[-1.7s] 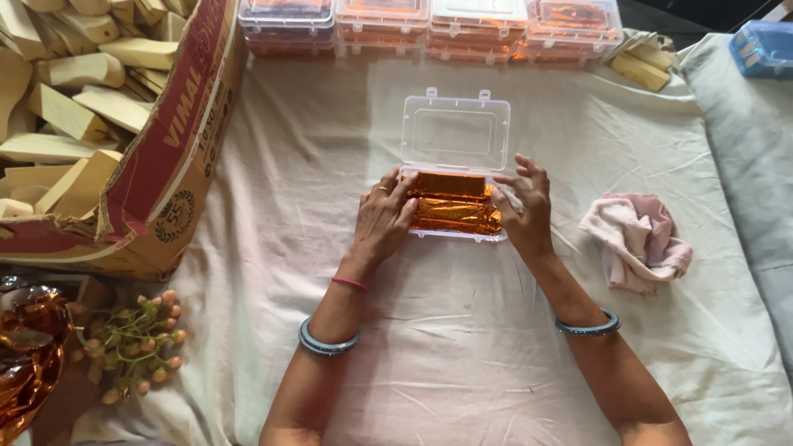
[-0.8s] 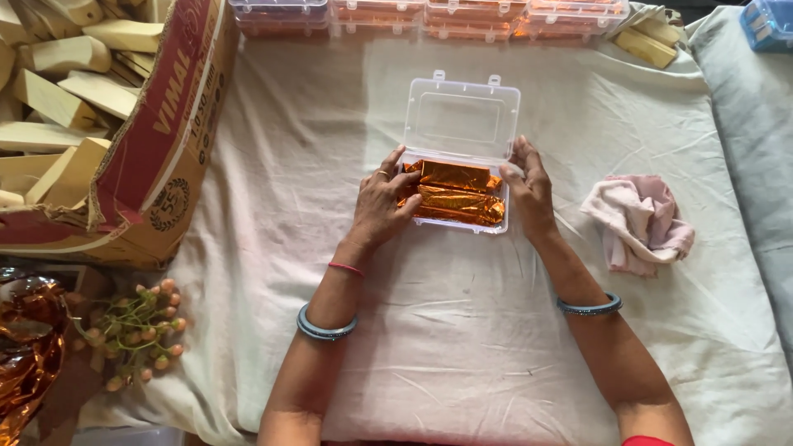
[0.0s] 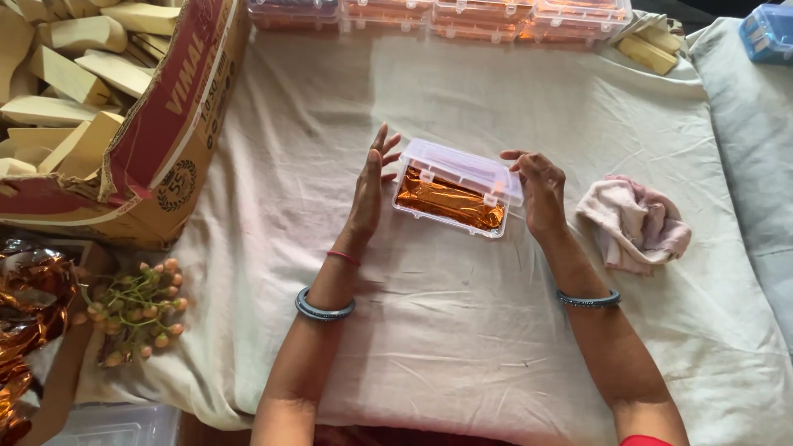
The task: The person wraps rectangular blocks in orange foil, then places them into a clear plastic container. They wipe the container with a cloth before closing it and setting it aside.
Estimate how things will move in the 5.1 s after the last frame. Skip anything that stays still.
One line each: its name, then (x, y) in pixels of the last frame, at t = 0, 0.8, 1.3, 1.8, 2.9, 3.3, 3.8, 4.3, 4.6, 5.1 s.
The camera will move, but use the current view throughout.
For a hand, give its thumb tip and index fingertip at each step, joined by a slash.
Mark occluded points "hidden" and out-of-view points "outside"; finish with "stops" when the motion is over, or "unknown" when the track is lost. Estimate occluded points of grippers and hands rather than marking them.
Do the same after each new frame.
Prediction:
clear plastic container with foil-wrapped blocks: (456, 188) (456, 191) (457, 188) (457, 184) (451, 171) (449, 172) (447, 170) (449, 162) (447, 162) (454, 153)
left hand: (376, 153)/(386, 125) (416, 178)/(412, 160) (415, 181)/(413, 162) (413, 183)/(409, 160) (440, 206)/(413, 155) (441, 217)/(416, 155) (438, 217)/(414, 153) (432, 200)/(408, 149) (433, 204)/(409, 150) (413, 174)/(385, 145)
right hand: (530, 158)/(517, 170) (496, 179)/(500, 162) (491, 182)/(495, 162) (498, 174)/(513, 159) (485, 176)/(501, 148) (484, 175)/(500, 148) (494, 166)/(505, 148) (493, 168)/(494, 145) (491, 171)/(496, 146) (501, 164)/(509, 142)

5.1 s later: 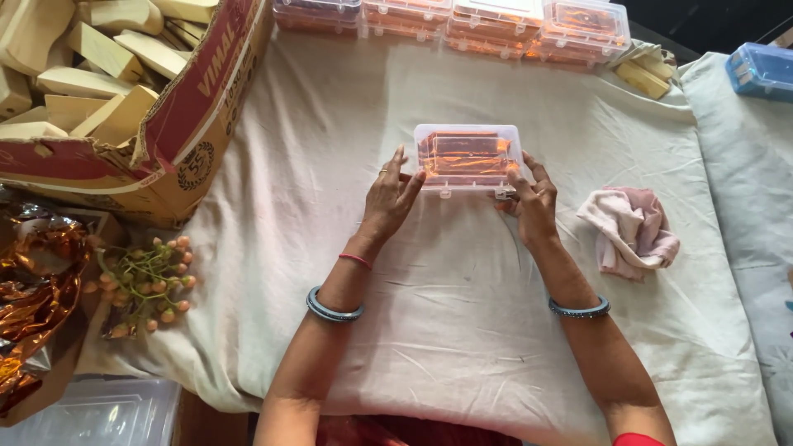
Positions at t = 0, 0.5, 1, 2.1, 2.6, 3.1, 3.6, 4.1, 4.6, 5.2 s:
clear plastic container with foil-wrapped blocks: (467, 157) (461, 158) (453, 154) (328, 46) (314, 39) (310, 32) (310, 29) (309, 37) (311, 35) (296, 44)
left hand: (426, 174)/(400, 145) (421, 169)/(404, 149) (407, 161)/(401, 155) (375, 155)/(382, 153) (380, 154)/(384, 153) (378, 154)/(383, 151) (271, 74)/(272, 43) (281, 69)/(284, 54) (286, 76)/(285, 52) (373, 185)/(360, 150)
right hand: (511, 171)/(518, 152) (507, 172)/(514, 152) (499, 172)/(503, 154) (361, 54)/(367, 50) (351, 63)/(368, 36) (320, 77)/(305, 51) (332, 74)/(304, 50) (329, 85)/(305, 58) (336, 91)/(309, 59) (451, 218)/(442, 190)

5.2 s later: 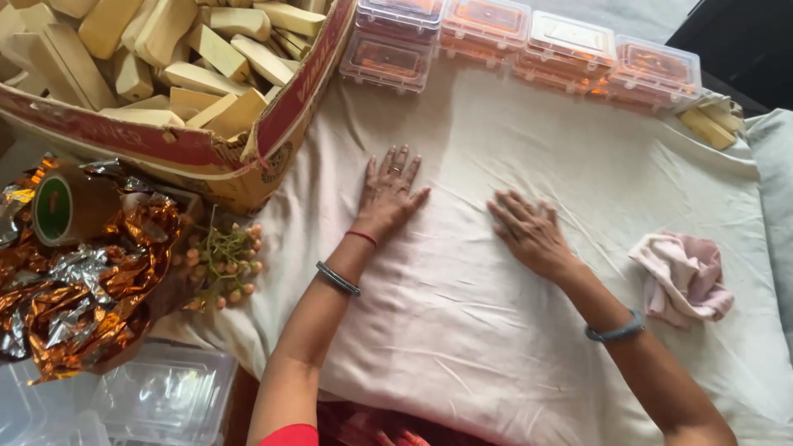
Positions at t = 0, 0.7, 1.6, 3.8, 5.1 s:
pink cloth: (682, 278) (667, 266) (562, 191) (577, 188) (642, 194)
left hand: (429, 189)/(419, 155) (452, 238)/(451, 203) (441, 244)/(440, 218) unknown
right hand: (498, 228)/(492, 201) (657, 278)/(661, 254) (547, 208)/(553, 195) (564, 206)/(566, 191) (640, 195)/(646, 185)

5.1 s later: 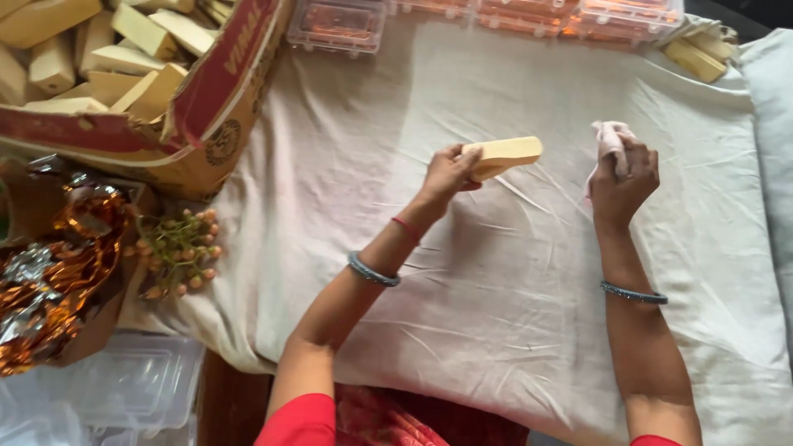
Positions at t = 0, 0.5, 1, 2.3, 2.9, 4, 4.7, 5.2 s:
pink cloth: (611, 149) (622, 145) (623, 132) (479, 171) (497, 161) (447, 181) (472, 173) (485, 166)
pale wooden block: (491, 167) (552, 177) (493, 188) (447, 195) (461, 186) (468, 172) (449, 185) (468, 159)
pale wooden block: (506, 150) (546, 151) (539, 145) stops
left hand: (479, 146)/(482, 151) (541, 180)/(522, 141) (484, 181)/(476, 176) (443, 207)/(438, 192) (449, 195)/(444, 180) (449, 202)/(444, 171) (450, 198)/(443, 179) (461, 173)/(461, 157)
right hand: (607, 149)/(612, 138) (622, 142)/(630, 135) (619, 133)/(625, 130) (466, 196)/(472, 178) (489, 183)/(484, 159) (444, 206)/(434, 180) (463, 199)/(452, 175) (479, 184)/(474, 164)

